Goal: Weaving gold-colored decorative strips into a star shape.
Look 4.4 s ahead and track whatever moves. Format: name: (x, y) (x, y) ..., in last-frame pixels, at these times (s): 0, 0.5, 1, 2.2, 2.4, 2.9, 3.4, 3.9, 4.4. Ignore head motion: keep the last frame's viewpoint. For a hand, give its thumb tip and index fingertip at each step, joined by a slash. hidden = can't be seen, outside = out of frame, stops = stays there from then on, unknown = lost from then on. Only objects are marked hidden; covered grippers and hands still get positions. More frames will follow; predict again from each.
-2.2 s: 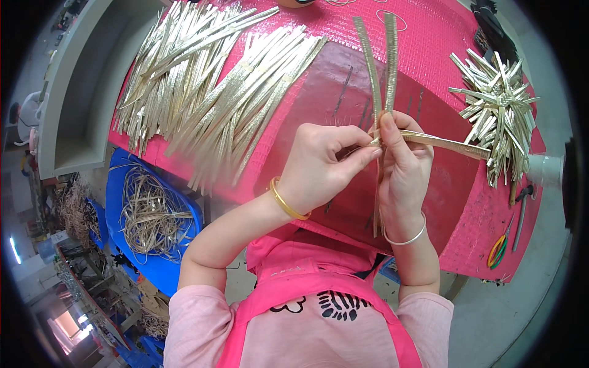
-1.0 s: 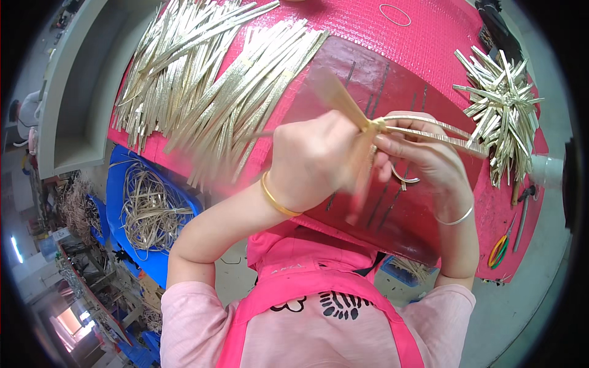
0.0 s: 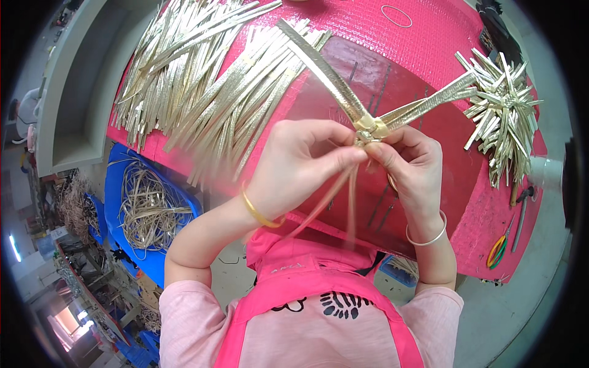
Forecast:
braided gold strip star: (367, 132) (371, 98) (371, 109) (364, 109) (359, 112) (364, 90) (360, 111) (364, 122) (360, 115)
left hand: (359, 156)/(362, 151) (361, 103)/(360, 104) (365, 127)/(358, 129) (336, 124)/(340, 113) (338, 131)/(338, 127) (355, 104)/(354, 115) (351, 135)/(350, 135) (360, 129)/(351, 120) (336, 124)/(339, 118)
right hand: (370, 151)/(370, 143) (370, 127)/(374, 109) (381, 110)/(378, 101) (369, 134)/(357, 125) (362, 134)/(358, 124) (364, 120)/(367, 109) (370, 130)/(365, 127) (366, 130)/(362, 131) (362, 128)/(360, 129)

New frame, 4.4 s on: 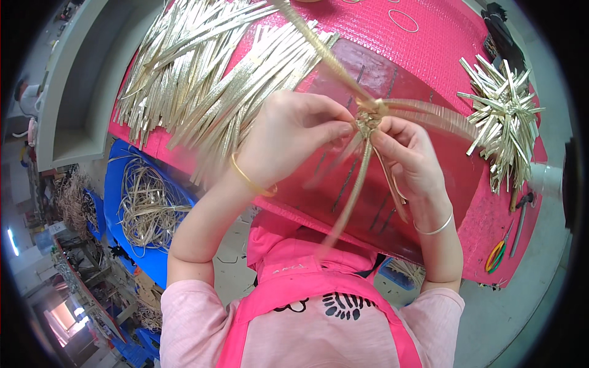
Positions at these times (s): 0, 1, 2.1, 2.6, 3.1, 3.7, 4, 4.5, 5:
braided gold strip star: (368, 119) (370, 101) (374, 118) (381, 146) (402, 167) (373, 121) (374, 129) (393, 142) (402, 161)
roll of masking tape: (405, 184) hidden hidden (428, 154) (435, 168) (421, 197) (415, 184) (412, 193) (409, 197)
left hand: (345, 127)/(348, 121) (359, 109)/(357, 117) (366, 146)/(367, 150) (369, 165)/(372, 171) (390, 188)/(395, 188) (364, 145)/(372, 144) (364, 154)/(376, 149) (371, 156)/(386, 128) (369, 163)/(382, 154)
right hand: (370, 132)/(367, 132) (367, 126)/(367, 116) (375, 140)/(374, 137) (423, 151)/(418, 153) (427, 163)/(427, 160) (383, 175)/(382, 179) (380, 154)/(378, 160) (381, 168)/(374, 159) (386, 177)/(394, 159)

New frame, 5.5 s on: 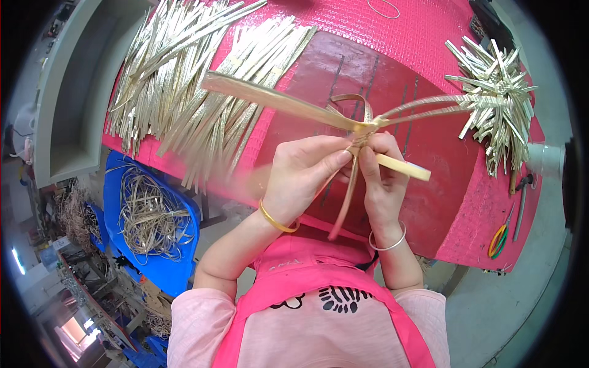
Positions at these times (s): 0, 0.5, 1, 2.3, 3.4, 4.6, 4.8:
braided gold strip star: (362, 136) (334, 122) (351, 124) (351, 138) (337, 143) (349, 112) (340, 112)
roll of masking tape: (403, 167) (408, 171) (417, 201) (397, 176) (388, 184) (394, 165) (420, 149)
left hand: (342, 155)/(351, 143) (343, 139)/(351, 137) (348, 150)/(351, 134) (335, 151)/(345, 150) (333, 165)/(333, 152) (333, 143)/(345, 135) (328, 141)/(337, 134)
right hand: (358, 152)/(361, 153) (383, 143)/(380, 146) (423, 184)/(410, 136) (355, 156)/(355, 166) (350, 166)/(355, 158) (365, 141)/(365, 144) (390, 137)/(373, 141)

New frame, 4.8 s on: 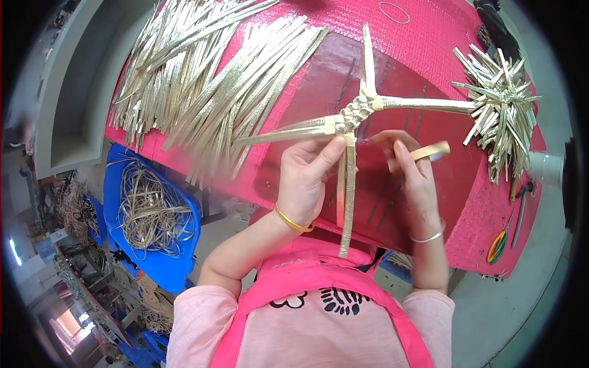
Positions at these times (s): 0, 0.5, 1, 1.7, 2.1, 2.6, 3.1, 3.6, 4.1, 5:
braided gold strip star: (355, 114) (512, 104) (500, 94) stops
roll of masking tape: (426, 153) (412, 163) stops
taped pair of gold strips: hidden hidden (279, 68) (362, 152) (372, 131) (374, 106) (377, 71) (367, 98) (377, 110) (365, 86)
taped pair of gold strips: hidden hidden hidden (273, 65) (327, 92) (331, 81) (290, 74) (348, 96) (364, 112) (351, 85)
taped pair of gold strips: hidden hidden hidden hidden (333, 109) (337, 121) hidden hidden hidden hidden
left hand: (338, 142)/(347, 135) (406, 174)/(408, 165) (279, 79)/(270, 74) (290, 70)/(283, 71) (318, 95)/(323, 84) (323, 87)/(321, 80) (284, 73)/(286, 56) (346, 98)/(345, 85) (340, 115)/(350, 96) (345, 99)/(342, 95)
right hand: (398, 140)/(381, 144) (507, 112)/(504, 101) (383, 133)/(378, 122) (360, 149)/(355, 147) (372, 136)/(368, 131) (376, 106)/(371, 102) (385, 67)/(375, 68) (376, 100)/(367, 94) (382, 112)/(379, 105) (361, 97)/(356, 88)

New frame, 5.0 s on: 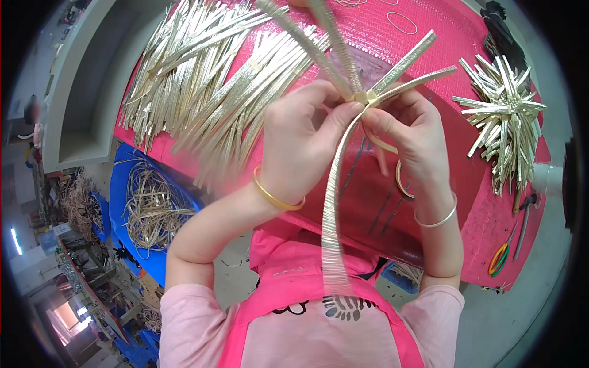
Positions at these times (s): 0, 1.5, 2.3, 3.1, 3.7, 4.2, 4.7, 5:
taped pair of gold strips: (373, 98) (376, 111) (378, 120) (381, 111) (368, 120) (370, 114) (369, 95) (378, 109)
taped pair of gold strips: (358, 98) (362, 109) (362, 118) (367, 111) (355, 120) (354, 112) (357, 93) (362, 107)
left hand: (352, 111)/(349, 107) (359, 122)/(354, 120) (357, 137)/(357, 129) (361, 133)/(357, 132) (343, 139)/(345, 139) (346, 146)/(348, 143) (354, 110)/(354, 117) (360, 134)/(359, 130)
right hand: (367, 110)/(363, 101) (371, 123)/(370, 105) (368, 141)/(369, 133) (382, 133)/(378, 123) (363, 141)/(361, 127) (364, 141)/(359, 135) (364, 134)/(365, 117) (379, 133)/(371, 124)

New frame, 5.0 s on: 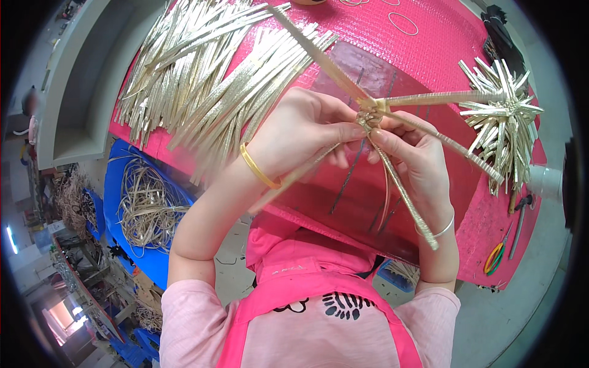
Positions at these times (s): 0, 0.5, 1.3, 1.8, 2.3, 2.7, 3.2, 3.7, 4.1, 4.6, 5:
roll of masking tape: (422, 172) (422, 172) (422, 172) hidden hidden hidden hidden hidden (423, 165) (417, 169) (436, 165)
taped pair of gold strips: (379, 108) (377, 125) (384, 103) (378, 106) (382, 106) (387, 112) (388, 110) (374, 104) (374, 119) (399, 150) (396, 154)
taped pair of gold strips: (366, 106) (366, 118) (371, 100) (365, 104) (371, 97) (374, 107) (377, 108) (362, 105) (362, 119) (390, 149) (383, 150)
left hand: (364, 133)/(362, 128) (355, 125)/(344, 127) (343, 128)/(349, 113) (341, 129)/(341, 117) (363, 108)/(361, 110) (360, 128)/(361, 132) (372, 150)/(371, 151) (360, 145)/(361, 146) (356, 156)/(359, 157) (377, 184)/(382, 182) (366, 192)/(374, 189)
right hand: (382, 132)/(374, 122) (364, 131)/(359, 131) (372, 136)/(365, 129) (368, 130)/(368, 126) (380, 116)/(377, 114) (378, 121)/(372, 121) (392, 103)/(373, 111) (376, 144)/(373, 138) (402, 170)/(417, 172) (446, 154)/(442, 140) (392, 162)/(401, 144)

